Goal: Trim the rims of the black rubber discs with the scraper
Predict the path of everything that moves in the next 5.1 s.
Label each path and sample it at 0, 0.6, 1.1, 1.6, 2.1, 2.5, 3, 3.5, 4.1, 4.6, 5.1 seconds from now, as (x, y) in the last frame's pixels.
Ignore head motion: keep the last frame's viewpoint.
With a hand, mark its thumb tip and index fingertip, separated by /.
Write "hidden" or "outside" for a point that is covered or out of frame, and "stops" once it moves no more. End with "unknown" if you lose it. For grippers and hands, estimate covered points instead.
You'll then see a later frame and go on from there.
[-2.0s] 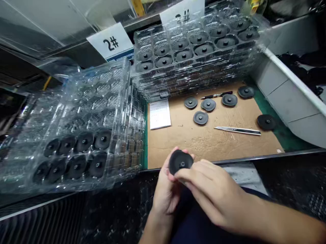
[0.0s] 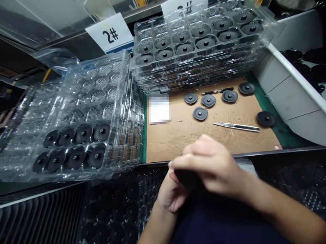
black rubber disc: hidden (180, 164) (175, 165) (176, 162) (176, 160) (176, 156) (180, 165) (176, 167) (179, 169) (185, 173) (191, 177)
cream wedge-shaped scraper: (171, 165) (173, 147) (185, 172) (170, 168) (199, 144) (200, 142) (194, 143) (183, 163) (204, 164) (182, 167) (186, 152)
right hand: (192, 163)/(179, 165) (189, 157)/(179, 145) (189, 174)/(175, 170) (183, 161)/(171, 165) (202, 144)/(198, 140) (203, 143)/(198, 139) (198, 147)/(190, 141) (191, 165)/(178, 157) (208, 166)/(199, 158) (191, 177)/(178, 176) (196, 161)/(184, 156)

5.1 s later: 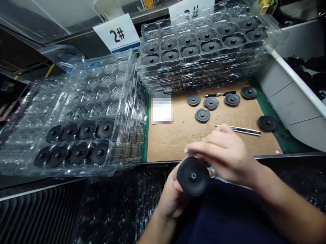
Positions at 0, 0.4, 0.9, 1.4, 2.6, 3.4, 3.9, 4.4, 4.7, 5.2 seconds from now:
black rubber disc: (193, 176) (186, 172) (194, 162) (196, 176) outside outside outside hidden hidden hidden
cream wedge-shaped scraper: (189, 151) (194, 143) stops
black rubber disc: hidden hidden hidden hidden hidden hidden (293, 56) (292, 53) (301, 66) (201, 167)
left hand: (182, 183)/(195, 157) (167, 167)/(190, 156) (201, 177)/(178, 149) (207, 193)/(181, 145) (244, 174)/(242, 161) (230, 155)/(221, 157) unknown
right hand: (200, 160)/(188, 154) (202, 143)/(195, 139) (211, 156)/(205, 147) (206, 180)/(194, 164) outside outside (288, 59)/(291, 54) (285, 49)/(287, 48) (284, 71)/(279, 56) (222, 174)/(213, 140)

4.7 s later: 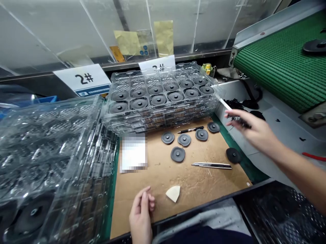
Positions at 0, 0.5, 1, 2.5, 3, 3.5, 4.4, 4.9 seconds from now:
cream wedge-shaped scraper: (174, 194) (174, 194) (174, 194) outside (188, 236) outside outside (173, 234)
black rubber disc: (241, 122) (183, 243) outside outside outside outside (162, 236) outside
left hand: (151, 193)/(152, 188) (169, 210)/(182, 201) outside/(171, 218) outside/(163, 221) outside/(174, 218) outside/(178, 221) outside/(159, 212) outside/(161, 217)
right hand: (232, 124)/(226, 113) outside/(192, 200) outside/(172, 225) outside outside/(185, 243) outside outside outside/(173, 240)

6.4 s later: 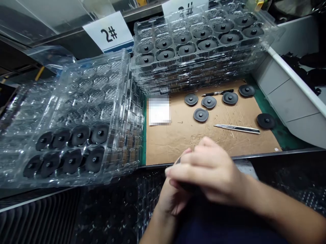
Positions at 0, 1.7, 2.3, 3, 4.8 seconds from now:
cream wedge-shaped scraper: (168, 171) (165, 156) (185, 144) (185, 144) hidden
black rubber disc: hidden (179, 169) (176, 165) (188, 168) hidden
right hand: (191, 165)/(178, 166) (177, 153)/(165, 154) (202, 158)/(194, 157) (198, 168)/(197, 159) unknown

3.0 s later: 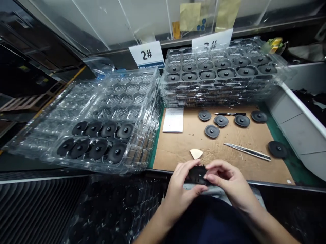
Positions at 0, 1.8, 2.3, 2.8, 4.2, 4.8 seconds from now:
cream wedge-shaped scraper: (196, 154) hidden hidden hidden (189, 157) (175, 167)
black rubber disc: hidden outside outside outside (170, 162) (183, 165)
left hand: (205, 188)/(199, 163) (193, 112)/(199, 104) unknown

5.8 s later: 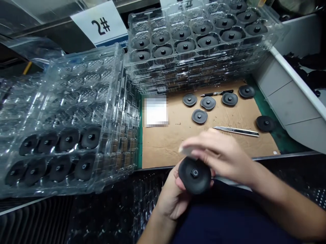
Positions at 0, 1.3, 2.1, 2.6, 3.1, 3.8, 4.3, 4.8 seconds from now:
cream wedge-shaped scraper: (184, 150) (164, 185) (169, 189) (189, 162) (170, 160) (162, 186) (182, 169) (164, 181)
black rubber disc: hidden (187, 198) (178, 177) (186, 177) (185, 182) (165, 172) (177, 186) (181, 201)
right hand: (198, 158)/(184, 156) (192, 187)/(177, 182) (183, 203)/(166, 195) (202, 174)/(190, 166) (183, 165)/(171, 163) (166, 186)/(154, 184) (191, 182)/(179, 176) (176, 179)/(166, 176)

